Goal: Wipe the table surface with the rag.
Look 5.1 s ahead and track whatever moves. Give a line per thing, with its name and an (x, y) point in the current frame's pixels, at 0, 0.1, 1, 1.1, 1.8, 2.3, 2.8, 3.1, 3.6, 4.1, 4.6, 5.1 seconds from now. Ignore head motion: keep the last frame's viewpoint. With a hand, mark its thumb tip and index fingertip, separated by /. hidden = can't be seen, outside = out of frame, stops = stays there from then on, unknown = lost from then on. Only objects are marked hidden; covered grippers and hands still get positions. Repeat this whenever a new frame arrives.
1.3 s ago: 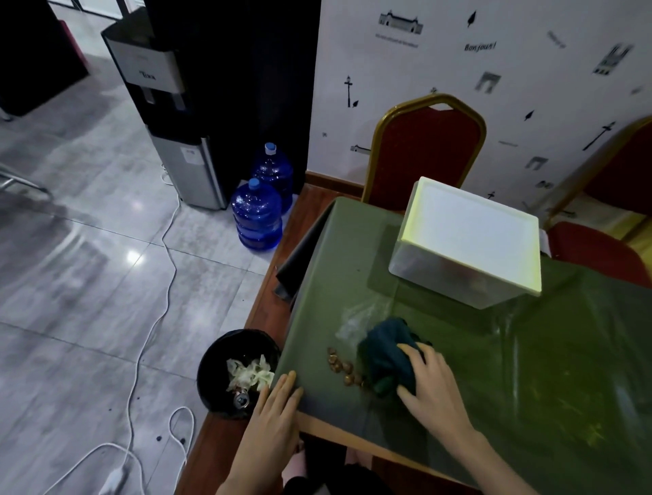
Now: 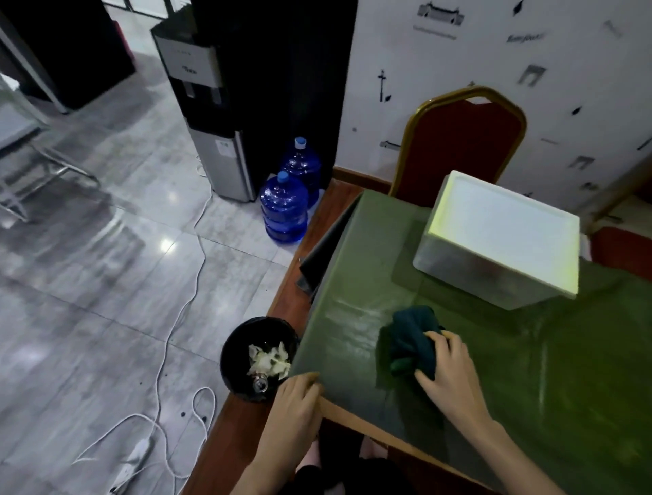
dark green rag: (416, 341) (445, 357) (630, 427) (632, 423) (589, 410) outside (616, 422) outside (640, 398) (595, 350) outside outside
left hand: (313, 410)/(321, 397) (333, 402)/(339, 394) (554, 403)/(559, 389) (547, 402)/(552, 389) (551, 380)/(537, 351) (551, 384)/(538, 354) (546, 382)/(536, 353) (547, 383)/(536, 355) (548, 384)/(536, 355) (545, 382)/(532, 354) (544, 379)/(537, 352) (541, 377)/(537, 352)
right hand: (414, 373)/(427, 337) (441, 391)/(459, 355) (621, 469)/(633, 411) (602, 456)/(619, 400) (558, 435)/(567, 397) outside (598, 465)/(599, 416) outside (631, 434)/(624, 396) (579, 373)/(578, 342) outside outside

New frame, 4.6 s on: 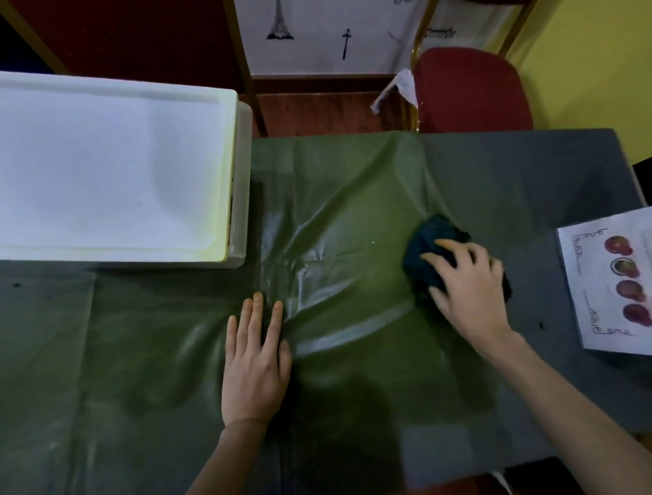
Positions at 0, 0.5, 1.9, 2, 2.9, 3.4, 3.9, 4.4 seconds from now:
dark green rag: (446, 259) (428, 341) (353, 326) (397, 311) (472, 494) outside outside outside
left hand: (282, 342)/(275, 305) (276, 343)/(274, 306) (275, 340)/(272, 304) (278, 339)/(275, 304) (275, 348)/(272, 305) outside outside outside
right hand: (435, 292)/(432, 257) (420, 396)/(412, 350) (345, 368)/(335, 329) (388, 354)/(382, 315) (511, 477)/(505, 460) outside outside outside

